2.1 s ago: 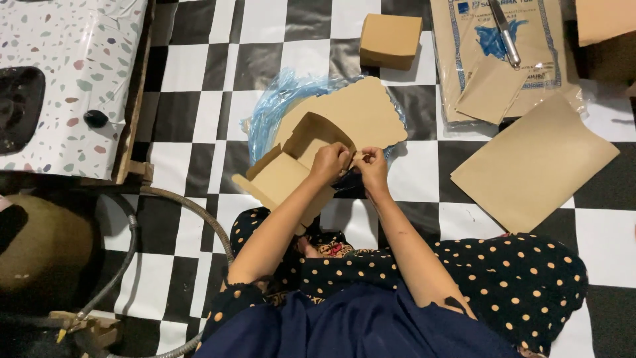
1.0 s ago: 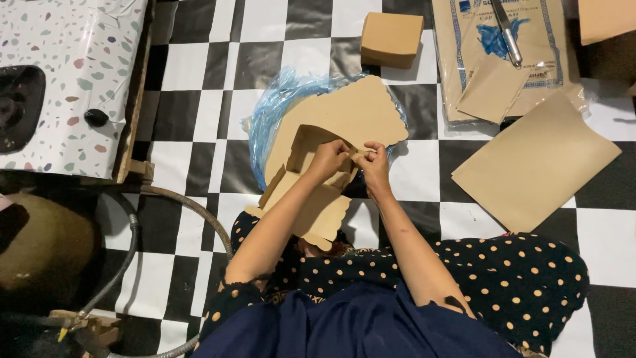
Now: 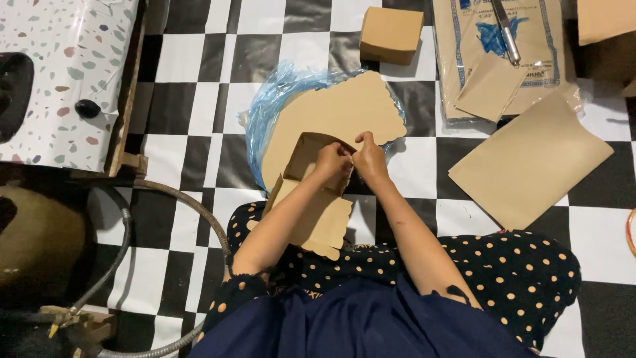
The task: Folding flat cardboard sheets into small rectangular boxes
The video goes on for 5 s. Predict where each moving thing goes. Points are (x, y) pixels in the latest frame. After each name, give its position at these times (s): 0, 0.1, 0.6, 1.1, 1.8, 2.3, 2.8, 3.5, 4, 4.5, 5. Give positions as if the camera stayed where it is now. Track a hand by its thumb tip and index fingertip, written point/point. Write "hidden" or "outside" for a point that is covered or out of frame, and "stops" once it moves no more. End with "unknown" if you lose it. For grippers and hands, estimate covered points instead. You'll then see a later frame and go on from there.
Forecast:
brown cardboard box with scalloped lid: (309, 187) (308, 184) (302, 163) (304, 150) (307, 154) (306, 154) (305, 160) (302, 169) (303, 174) (302, 174) (291, 162)
left hand: (352, 161)/(348, 157) (353, 159)/(354, 157) (349, 157)/(344, 155) (285, 194)/(298, 187) (313, 134)/(310, 131) (322, 124)/(320, 124) (323, 140)/(321, 138) (321, 146)/(317, 143) (329, 151)/(326, 150) (330, 149)/(330, 150) (332, 166)/(330, 159)
right hand: (360, 155)/(360, 142) (361, 153)/(362, 141) (352, 164)/(346, 150) (356, 156)/(355, 151) (340, 165)/(339, 160) (335, 146)/(333, 139) (333, 147)/(327, 141) (333, 153)/(335, 148) (333, 161)/(335, 161) (335, 159)/(336, 161) (332, 164)/(336, 161)

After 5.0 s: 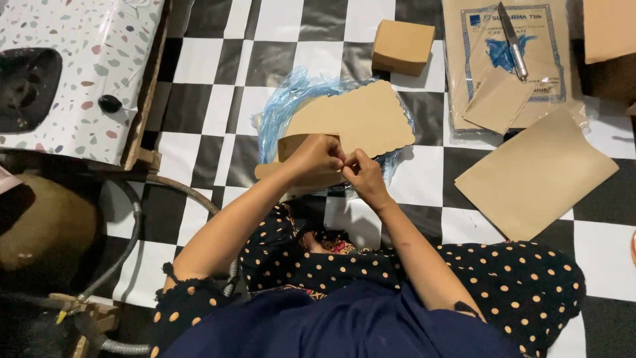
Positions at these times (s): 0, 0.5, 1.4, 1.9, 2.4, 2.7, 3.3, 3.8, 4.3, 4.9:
brown cardboard box with scalloped lid: (304, 163) (300, 163) (303, 176) (302, 168) (309, 154) (315, 147) (312, 151) (302, 166) (310, 174) (358, 180)
left hand: (343, 169)/(341, 162) (338, 168)/(335, 166) (330, 177)/(332, 164) (330, 166)/(328, 166) (330, 173)/(331, 169) (337, 173)/(331, 168) (325, 175)/(324, 174) (273, 189)/(269, 189) (262, 193)/(240, 172) (288, 176)/(294, 162)
right hand: (343, 168)/(347, 165) (340, 168)/(339, 167) (337, 181)/(337, 177) (333, 168)/(331, 162) (331, 167)/(330, 155) (327, 168)/(325, 145) (322, 181)/(312, 153) (278, 187)/(275, 162) (267, 194)/(265, 155) (303, 178)/(310, 169)

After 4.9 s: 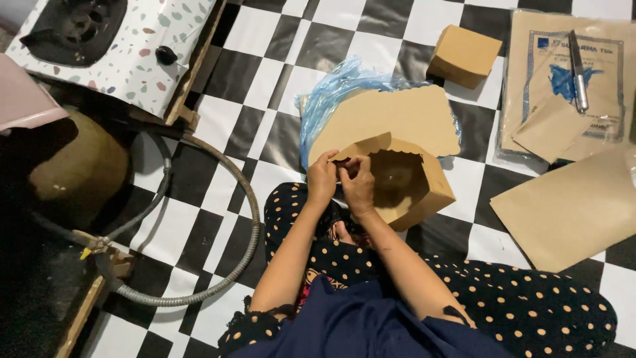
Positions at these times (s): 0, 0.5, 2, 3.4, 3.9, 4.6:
brown cardboard box with scalloped lid: (397, 181) (405, 171) (388, 184) (405, 196) stops
left hand: (328, 164)/(337, 151) (345, 168)/(349, 156) (335, 160)/(342, 151) (415, 164)/(401, 166) (423, 174)/(415, 174) (417, 173)/(414, 174)
right hand: (342, 169)/(351, 162) (355, 172)/(363, 168) (413, 161)/(425, 142) (424, 163)/(426, 162) (423, 171)/(428, 167) (427, 176)/(430, 173)

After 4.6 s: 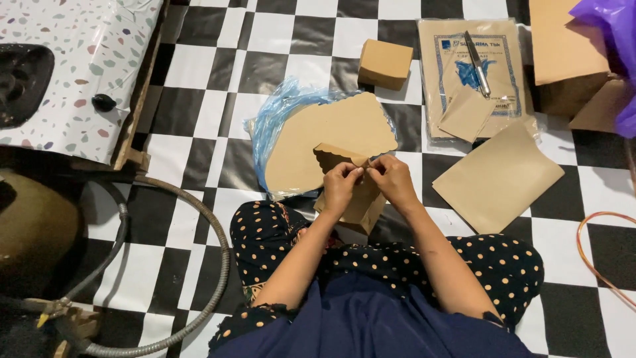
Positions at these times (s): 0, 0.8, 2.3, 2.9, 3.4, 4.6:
brown cardboard box with scalloped lid: (354, 193) (354, 192) (352, 191) (364, 185) (367, 171) (348, 156)
left hand: (360, 169)/(359, 171) (366, 169)/(363, 173) (379, 170)/(376, 179) (388, 174)/(385, 175) (322, 150)/(334, 154) (358, 188)/(343, 181)
right hand: (370, 170)/(372, 168) (370, 171)/(373, 169) (384, 167)/(383, 157) (397, 168)/(391, 162) (397, 142)/(399, 143) (363, 188)/(365, 185)

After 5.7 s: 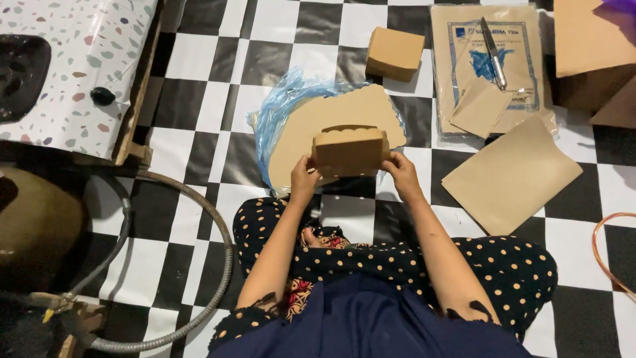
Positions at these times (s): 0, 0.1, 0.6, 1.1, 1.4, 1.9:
left hand: (325, 166)/(318, 157) (327, 161)/(317, 157) (334, 157)/(319, 124) (340, 140)/(336, 121) (350, 146)/(356, 119) (359, 123)/(357, 121)
right hand: (382, 161)/(383, 155) (384, 156)/(387, 150) (368, 136)/(372, 124) (364, 125)/(367, 116) (364, 124)/(367, 112) (370, 117)/(365, 115)

